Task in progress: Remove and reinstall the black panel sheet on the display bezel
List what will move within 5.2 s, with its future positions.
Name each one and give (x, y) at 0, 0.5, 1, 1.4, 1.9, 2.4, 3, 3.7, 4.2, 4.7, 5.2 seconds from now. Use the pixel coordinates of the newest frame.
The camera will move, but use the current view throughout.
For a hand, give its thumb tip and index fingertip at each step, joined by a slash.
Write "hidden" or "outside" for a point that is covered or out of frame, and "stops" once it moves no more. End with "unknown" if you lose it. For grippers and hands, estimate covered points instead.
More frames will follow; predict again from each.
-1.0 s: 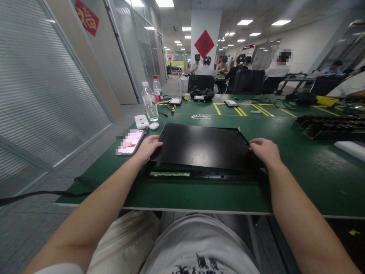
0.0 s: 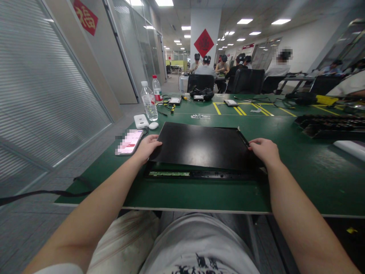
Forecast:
left hand: (163, 144)/(161, 138) (162, 140)/(161, 135) (164, 144)/(161, 140) (164, 147)/(161, 146) (165, 149)/(162, 147) (165, 149)/(162, 147) (164, 148)/(161, 147) (165, 149)/(162, 147) (168, 154)/(167, 143) (164, 170)/(173, 151) (164, 170)/(173, 152)

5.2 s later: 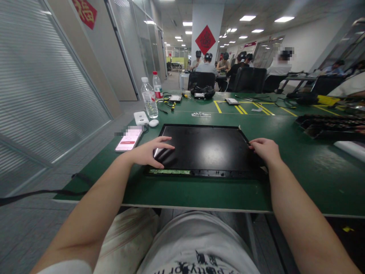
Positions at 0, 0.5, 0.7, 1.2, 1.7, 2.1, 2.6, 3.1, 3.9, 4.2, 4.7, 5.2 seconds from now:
black display bezel with green circuit strip: (204, 174) (204, 174) (204, 174) (204, 174) (204, 174) (204, 174) (203, 173) (201, 168) (200, 167) (200, 169) (201, 172) (202, 172)
left hand: (164, 168)/(173, 150) (165, 166)/(172, 149) (167, 149)/(167, 142) (156, 146)/(163, 142) (157, 147)/(162, 142) (157, 147)/(162, 141) (156, 147)/(158, 143) (160, 136)/(159, 129) (158, 135)/(154, 127) (161, 134)/(160, 130) (165, 143)/(164, 135) (165, 142)/(164, 134)

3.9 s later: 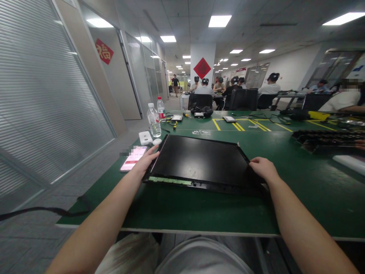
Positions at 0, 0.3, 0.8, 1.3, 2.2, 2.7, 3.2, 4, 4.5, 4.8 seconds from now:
black panel sheet: (201, 160) (201, 161) (202, 162) (203, 161) (203, 154) (208, 153) (234, 147) (279, 146) (273, 149) (270, 150)
left hand: (162, 153)/(158, 145) (165, 153)/(163, 149) (168, 161)/(168, 154) (168, 160)/(167, 153) (165, 153)/(164, 144) (159, 150)/(163, 146) (163, 157)/(164, 155) (162, 163)/(164, 158) stops
right hand: (250, 164)/(249, 164) (250, 164)/(249, 164) (250, 164)/(249, 164) (249, 164)/(249, 164) (249, 154)/(250, 155) (256, 149)/(249, 152) (273, 150)/(276, 150) (290, 154)/(303, 155) unknown

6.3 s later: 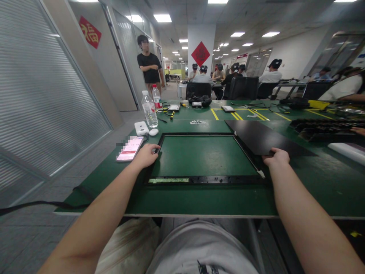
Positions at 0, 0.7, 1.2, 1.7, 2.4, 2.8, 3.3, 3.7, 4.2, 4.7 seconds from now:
black panel sheet: (265, 138) (264, 136) (259, 132) (239, 136) (224, 139) (215, 143) (203, 142) (192, 143) stops
left hand: (155, 155)/(160, 149) (155, 155)/(160, 149) (156, 154)/(160, 149) (157, 146)/(159, 143) (159, 143)/(161, 141) (160, 143)/(164, 136) (150, 136)/(152, 134) (143, 134)/(145, 132) stops
right hand: (268, 149)/(273, 144) (267, 146)/(272, 143) (270, 138)/(275, 136) (274, 137)/(273, 131) (272, 138)/(270, 132) unknown

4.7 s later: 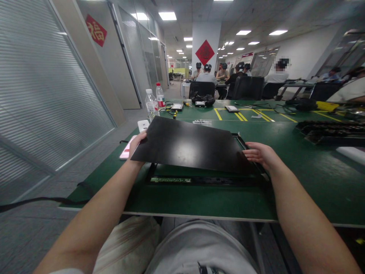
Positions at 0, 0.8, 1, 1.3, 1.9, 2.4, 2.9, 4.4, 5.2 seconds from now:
black panel sheet: (193, 144) (201, 142) (203, 142) (206, 143) (207, 144) (207, 145) (207, 145) (204, 147) (205, 147)
left hand: (147, 134)/(149, 129) (162, 140)/(161, 131) (162, 142)/(161, 131) (163, 144)/(163, 134) (164, 146)/(163, 136) (163, 147)/(163, 138) (163, 147)/(163, 138) stops
right hand: (247, 147)/(245, 145) (256, 144)/(256, 142) (259, 144)/(259, 141) (262, 142)/(264, 141) (262, 142)/(263, 140) (262, 143)/(263, 141) (262, 144)/(262, 141) (258, 146)/(259, 142) (259, 146)/(259, 142)

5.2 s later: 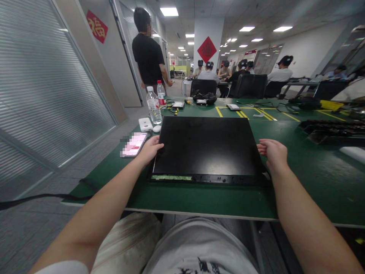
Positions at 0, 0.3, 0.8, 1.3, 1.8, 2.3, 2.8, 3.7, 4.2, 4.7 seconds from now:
left hand: (166, 146)/(166, 138) (166, 146)/(166, 139) (167, 147)/(167, 139) (167, 147)/(168, 140) (167, 147)/(168, 140) (168, 147)/(168, 140) (169, 148)/(169, 140) (169, 147)/(169, 140) (159, 142)/(160, 136) (161, 142)/(160, 138)
right hand: (260, 145)/(261, 141) (262, 145)/(261, 141) (261, 146)/(261, 142) (259, 146)/(259, 143) (258, 147)/(258, 143) (260, 147)/(259, 143) (258, 147)/(258, 144) (256, 148)/(256, 144) (252, 143)/(251, 142) (251, 145)/(249, 144)

